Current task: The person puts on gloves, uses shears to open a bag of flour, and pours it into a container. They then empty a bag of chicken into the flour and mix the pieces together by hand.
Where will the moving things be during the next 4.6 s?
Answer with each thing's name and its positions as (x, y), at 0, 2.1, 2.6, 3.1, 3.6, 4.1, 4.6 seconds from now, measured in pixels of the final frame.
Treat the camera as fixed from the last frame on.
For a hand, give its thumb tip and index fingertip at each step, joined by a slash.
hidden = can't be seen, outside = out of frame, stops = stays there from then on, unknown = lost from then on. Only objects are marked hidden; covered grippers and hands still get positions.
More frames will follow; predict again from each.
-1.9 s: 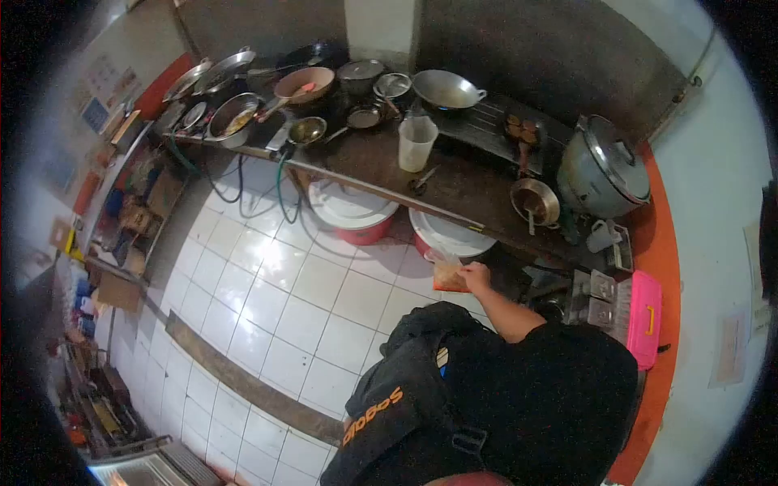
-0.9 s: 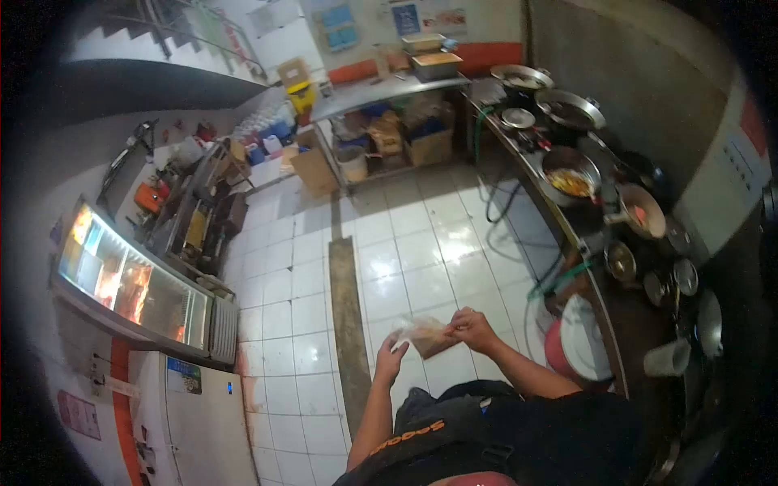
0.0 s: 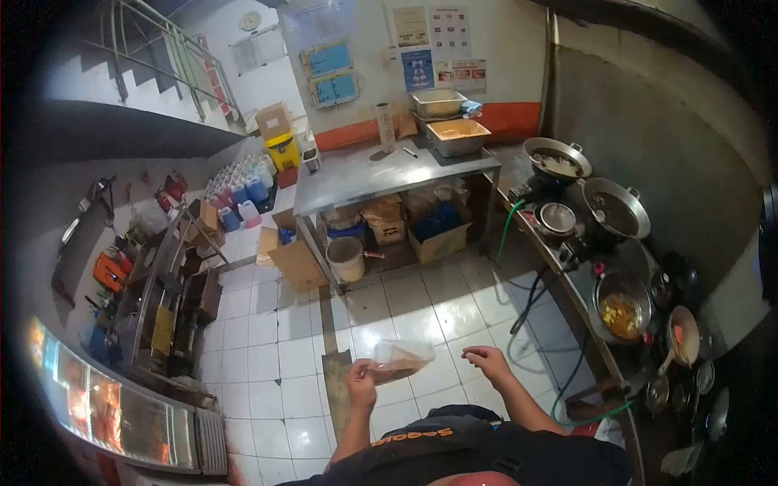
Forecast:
clear and orange bag of chicken: (399, 363) (304, 170) (321, 165) (314, 167) (315, 171) (326, 166) (353, 164)
steel pan of orange breading: (457, 135) (457, 135) (460, 138) (407, 135) (372, 138) stops
left hand: (375, 366)/(375, 365) (296, 165)/(294, 169) (308, 160)/(307, 160) (305, 163)/(304, 161) (303, 166)/(303, 166) (317, 162)/(317, 162) (339, 158)/(338, 157)
right hand: (468, 357)/(465, 352) (414, 127)/(417, 126) (464, 145)/(468, 147) (416, 137)/(417, 138) (377, 141)/(377, 143) (445, 103)/(446, 106) (452, 103)/(452, 104)

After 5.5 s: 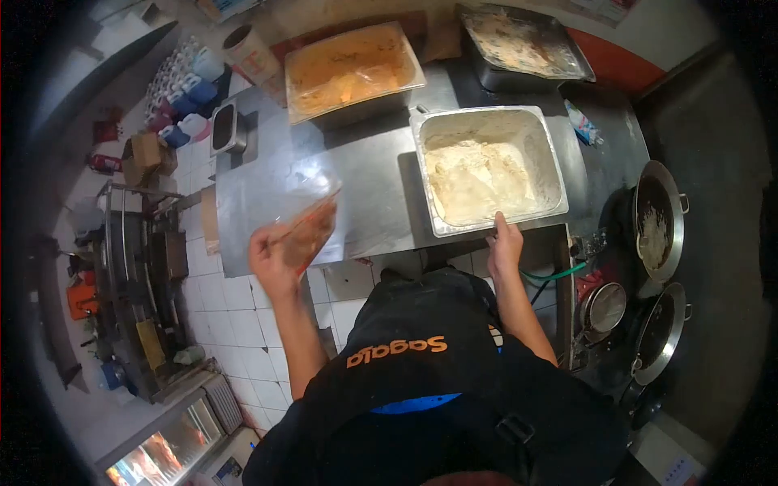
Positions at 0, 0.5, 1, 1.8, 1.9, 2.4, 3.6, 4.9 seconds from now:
clear and orange bag of chicken: (306, 226) (366, 157) (355, 149) stops
left hand: (281, 236)/(277, 230) (335, 149)/(337, 148) (338, 168)/(327, 156) (524, 175)/(512, 174) (523, 170)/(513, 169) (535, 170)/(531, 170) (510, 198)/(503, 183) (477, 168)/(475, 150)
right hand: (500, 215)/(495, 219) (526, 234)/(528, 234) (521, 188)/(519, 185) (539, 151)/(538, 150) (543, 152)/(543, 150) (536, 185)/(533, 189) (528, 146)/(518, 139) (493, 166)/(500, 156)

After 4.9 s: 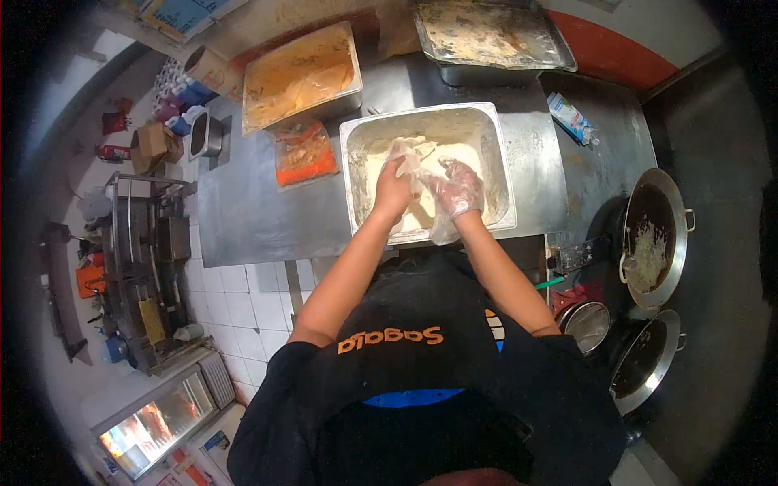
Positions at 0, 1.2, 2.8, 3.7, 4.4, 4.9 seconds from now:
clear bag of flour: hidden hidden hidden hidden (464, 155) (431, 268)
left hand: (408, 177)/(409, 156) (399, 143)/(416, 136) (381, 274)/(395, 248) (452, 157)/(452, 151) (447, 153)/(444, 143) (419, 273)/(418, 265)
right hand: (426, 174)/(441, 161) (441, 194)/(448, 170) (487, 343)/(484, 317) (420, 330)/(419, 322) (430, 328)/(427, 318) (441, 365)/(446, 355)

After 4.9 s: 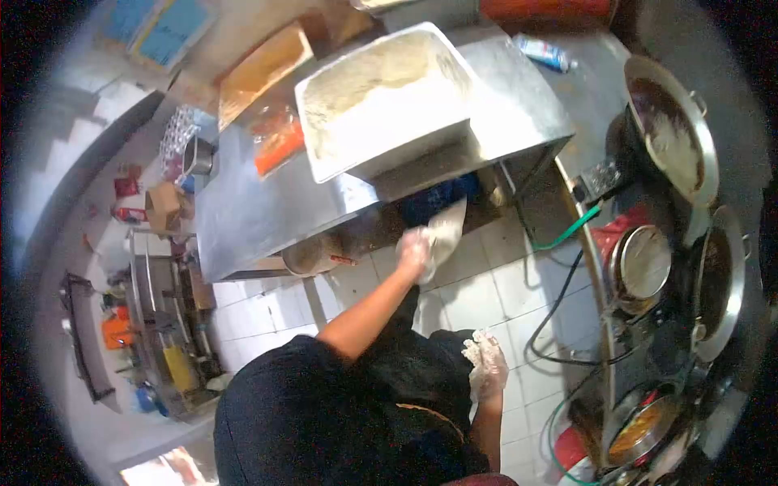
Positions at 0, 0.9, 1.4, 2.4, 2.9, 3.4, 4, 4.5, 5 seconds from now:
clear bag of flour: (442, 233) (278, 199) (257, 154) hidden hidden hidden hidden hidden hidden
left hand: (429, 242)/(427, 235) (234, 208)/(240, 201) (230, 146)/(233, 135) outside outside outside outside outside outside
right hand: (480, 348)/(485, 335) (280, 196)/(286, 191) (266, 135)/(276, 132) outside outside outside outside outside outside

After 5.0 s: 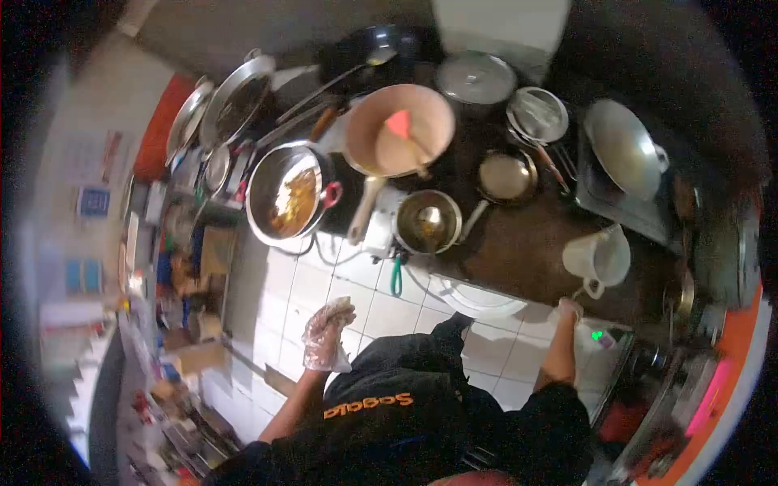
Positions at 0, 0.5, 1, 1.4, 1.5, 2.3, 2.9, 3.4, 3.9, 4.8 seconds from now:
black-handled shears: (575, 295) (413, 356) (249, 281) (174, 239) (168, 236) (144, 238) (126, 256) (128, 268) (125, 270) (131, 275)
left hand: (339, 320)/(342, 303) (219, 332)/(216, 323) (167, 310)/(165, 303) (139, 293)/(137, 288) (135, 292)/(134, 289) (133, 284)/(135, 286) (120, 284)/(120, 283) (117, 277)/(118, 276) (118, 275)/(119, 276) (116, 283)/(116, 284)
right hand: (559, 307)/(562, 310) (416, 356)/(411, 355) (240, 286)/(243, 273) (169, 240)/(171, 242) (164, 238)/(167, 240) (139, 239)/(142, 240) (123, 255)/(121, 252) (124, 262)/(124, 265) (120, 266)/(121, 268) (123, 275)/(125, 278)

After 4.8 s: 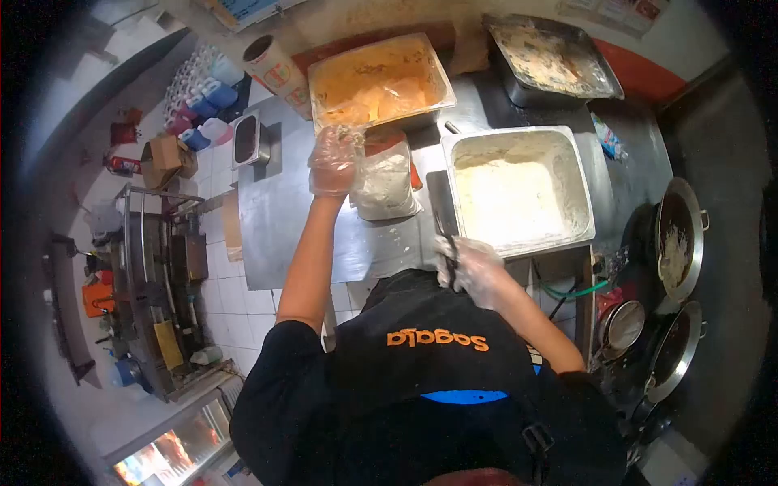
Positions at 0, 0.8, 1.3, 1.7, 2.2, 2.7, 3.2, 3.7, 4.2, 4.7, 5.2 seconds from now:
clear bag of flour: (383, 180) (380, 201) (384, 202) (382, 201) (385, 201) (420, 201) (471, 214) (478, 209) (486, 207) (488, 209) (476, 217)
black-handled shears: (442, 236) (416, 234) (416, 234) (416, 234) (416, 234) (416, 234) (416, 234) (416, 234) (416, 234) (416, 234) hidden
left hand: (349, 138)/(343, 130) (338, 191)/(334, 183) (366, 196)/(362, 176) (365, 197)/(369, 183) (354, 196)/(362, 184) (442, 155)/(468, 140) (517, 165)/(524, 167) (510, 162)/(507, 164) (525, 171)/(521, 172) (518, 156)/(518, 163) (503, 172)/(505, 178)
right hand: (447, 240)/(439, 249) (401, 199)/(401, 178) (403, 197)/(399, 188) (403, 201)/(404, 191) (402, 213)/(406, 182) (423, 257)/(413, 227) (503, 240)/(478, 221) (523, 233)/(501, 216) (532, 229)/(510, 215) (535, 229)/(514, 219) (520, 234)/(499, 224)

